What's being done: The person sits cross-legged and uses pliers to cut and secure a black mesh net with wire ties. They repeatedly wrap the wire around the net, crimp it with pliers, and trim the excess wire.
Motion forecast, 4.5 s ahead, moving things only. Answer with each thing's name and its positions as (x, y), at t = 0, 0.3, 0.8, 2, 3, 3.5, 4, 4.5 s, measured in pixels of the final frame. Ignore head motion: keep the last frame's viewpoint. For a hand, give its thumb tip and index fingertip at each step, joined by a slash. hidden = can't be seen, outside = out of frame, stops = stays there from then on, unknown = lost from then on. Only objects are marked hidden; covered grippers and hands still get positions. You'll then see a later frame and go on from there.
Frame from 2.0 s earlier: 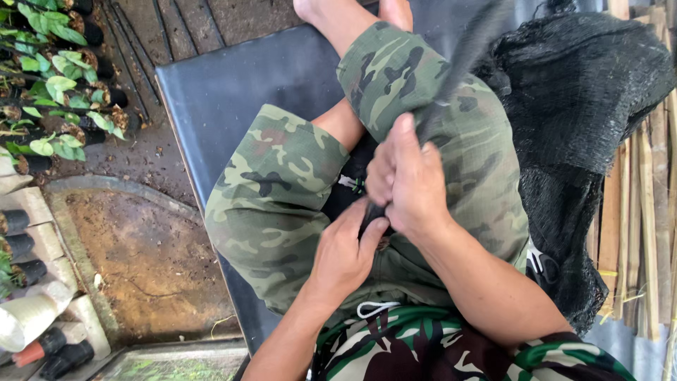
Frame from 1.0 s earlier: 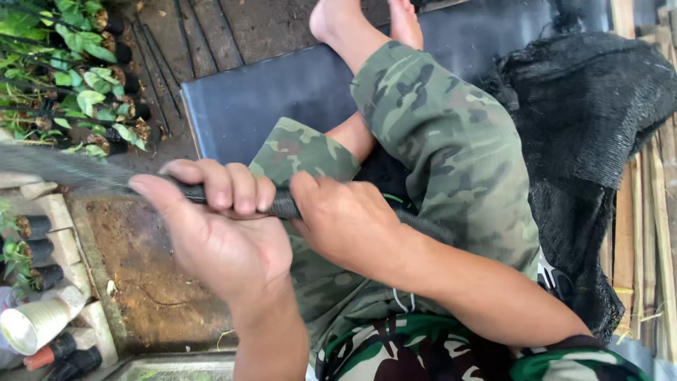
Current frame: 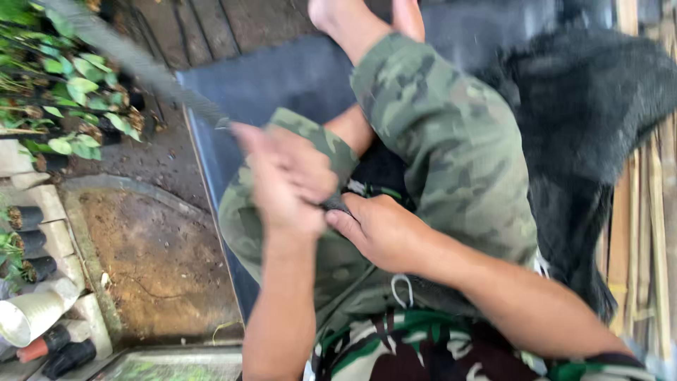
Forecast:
rolled black mesh strip: (224, 124) (220, 129) (231, 136) (234, 140) (265, 126) (252, 119) (378, 123) (441, 115)
left hand: (232, 129)/(272, 164) (234, 141)/(276, 179) (244, 128)/(284, 168) (246, 136)/(281, 162) (300, 133)/(314, 174) (277, 128)/(302, 160) (387, 229)/(366, 247) (403, 219)/(395, 232)
right hand: (328, 217)/(348, 223) (336, 213)/(351, 243) (337, 226)/(354, 226) (346, 213)/(360, 216) (346, 217)/(358, 217) (351, 212)/(373, 223) (389, 137)/(360, 154) (428, 104)/(419, 153)

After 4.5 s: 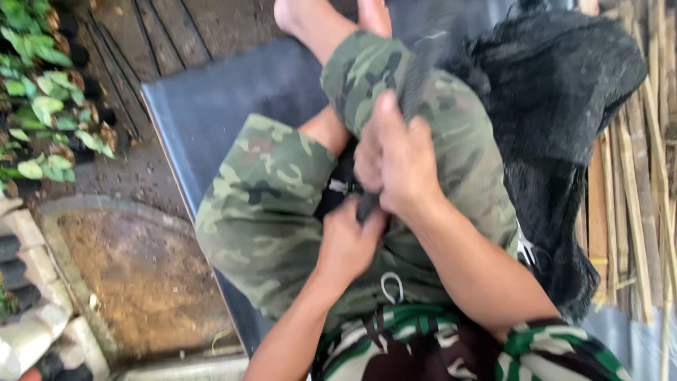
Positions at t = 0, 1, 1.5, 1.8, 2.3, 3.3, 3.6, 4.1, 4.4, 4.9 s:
rolled black mesh strip: (408, 106) (411, 110) (377, 113) (389, 134) (413, 111) (325, 116) (325, 109) (326, 111) (318, 113) (253, 125)
left hand: (383, 214)/(376, 227) (371, 217)/(378, 247) (354, 220)/(369, 248) (357, 225)/(371, 261) (369, 214)/(371, 228) (348, 201)/(351, 203) (352, 199)/(354, 199) (347, 197)/(365, 192) (344, 189)/(361, 183) (326, 191)/(350, 182)
right hand: (390, 98)/(387, 148) (395, 119)/(392, 173) (352, 156)/(359, 186) (361, 157)/(363, 195) (377, 124)/(375, 171) (343, 200)/(350, 187) (346, 193)/(356, 189) (348, 186)/(362, 199) (354, 206)/(360, 192) (353, 202)/(362, 195)

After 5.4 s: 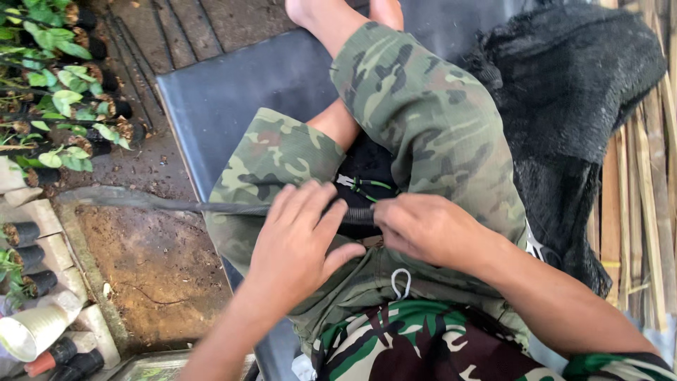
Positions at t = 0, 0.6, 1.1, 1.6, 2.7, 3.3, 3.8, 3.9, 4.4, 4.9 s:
rolled black mesh strip: (254, 210) (397, 201) (385, 238) (390, 228) (385, 253) (383, 214) (377, 230) (377, 226) (384, 222) (371, 235)
left hand: (353, 246)/(335, 204) (377, 218)/(371, 232) (345, 238)/(372, 251) (372, 261)/(377, 274) (389, 249)/(382, 277) (384, 220)/(380, 236) (377, 225)/(378, 256) (374, 219)/(378, 248) (378, 225)/(379, 245) (371, 223)/(378, 253)
right hand: (387, 230)/(383, 215) (432, 179)/(428, 163) (446, 140)/(423, 179) (456, 98)/(437, 149) (426, 126)/(423, 185) (416, 115)/(407, 167) (422, 118)/(411, 174) (410, 116)/(403, 169) (416, 116)/(407, 168) (394, 128)/(396, 178)

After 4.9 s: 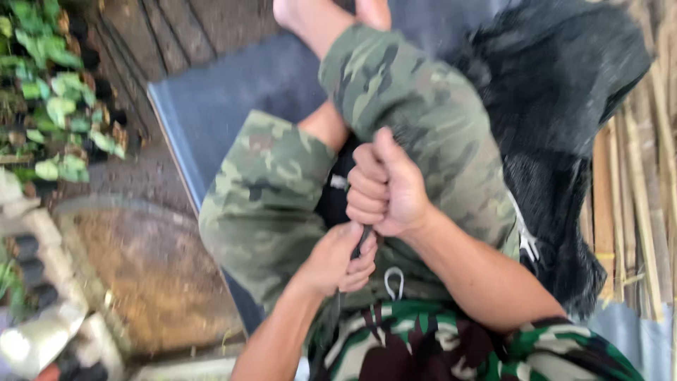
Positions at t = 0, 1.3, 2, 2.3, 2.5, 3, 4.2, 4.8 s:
rolled black mesh strip: (363, 235) (355, 232) (354, 228) (351, 234) (364, 216) (353, 243) (353, 223) (326, 226)
left hand: (363, 224)/(370, 253) (363, 230)/(364, 254) (372, 211)/(364, 236) (367, 213)/(364, 249) (364, 213)/(369, 241) (357, 212)/(373, 217) (342, 227)/(348, 214) (328, 222)/(333, 224)
right hand: (382, 131)/(385, 180) (379, 131)/(384, 180) (383, 119)/(382, 166) (392, 113)/(387, 159) (395, 111)/(390, 160) (373, 156)/(374, 200) (360, 219)/(355, 203) (572, 253)/(572, 240)

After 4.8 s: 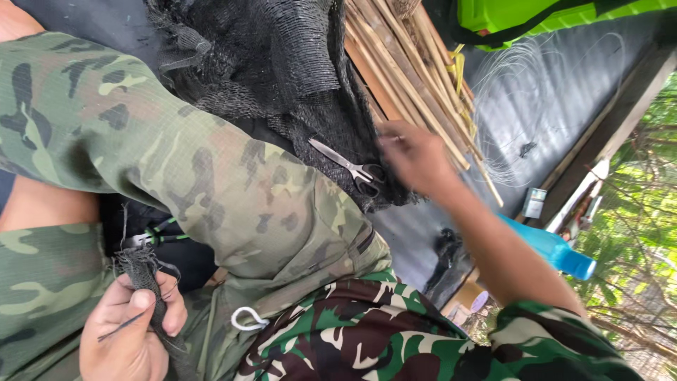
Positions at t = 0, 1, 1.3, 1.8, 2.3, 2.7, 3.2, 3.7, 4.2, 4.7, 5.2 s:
rolled black mesh strip: (151, 296) (174, 272) (143, 265) (155, 258) (164, 253) (163, 257) (163, 260) (147, 259) (156, 262) (153, 253) (152, 254)
long thin silver wire: (508, 116) (328, 220) hidden hidden hidden hidden hidden hidden hidden hidden hidden
left hand: (147, 293)/(160, 285) (171, 260)/(177, 239) (143, 270)/(159, 259) (151, 267)/(177, 258) (178, 258)/(177, 247) (175, 262)/(174, 254) (177, 262)/(154, 257) (171, 264)/(136, 262) (172, 257)/(155, 249) (163, 262)/(163, 246) (156, 264)/(151, 243)
right hand: (392, 143)/(386, 131) (369, 197)/(372, 160) (219, 253)/(204, 248) (169, 258)/(155, 249) (174, 246)/(169, 245) (186, 241)/(185, 246) (175, 244)/(177, 243) (150, 286)/(160, 248) (169, 257)/(169, 245) (168, 253)/(175, 246) (188, 245)/(178, 245)

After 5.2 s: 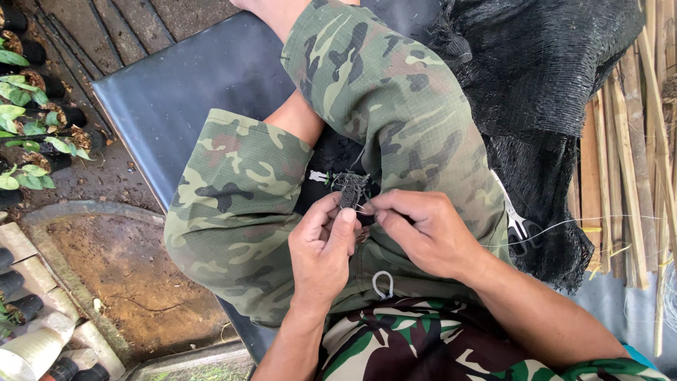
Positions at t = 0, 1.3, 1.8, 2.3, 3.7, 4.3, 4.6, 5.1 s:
rolled black mesh strip: (347, 203) (302, 267) (288, 272) (294, 275) (298, 284) (306, 288) (296, 284) (292, 291)
green-handled pliers: (331, 179) hidden (341, 218) (348, 233) (343, 221) (352, 221) (362, 213) (345, 204)
long thin silver wire: (508, 243) (478, 239) (457, 233) (459, 232) (461, 231) (468, 228) (471, 229) hidden
left hand: (348, 212)/(347, 194) (312, 204)/(321, 210) (302, 189)/(309, 196) (306, 185)/(313, 190) (309, 188)/(312, 189) (320, 190)/(324, 191) (304, 191)/(311, 194) (299, 203)/(309, 206)
right hand: (383, 214)/(372, 209) (338, 198)/(337, 183) (351, 239)/(349, 223) (359, 250)/(346, 240) (346, 235)/(341, 231) (342, 241)/(341, 237) (353, 225)/(351, 221) (344, 211)/(350, 171)

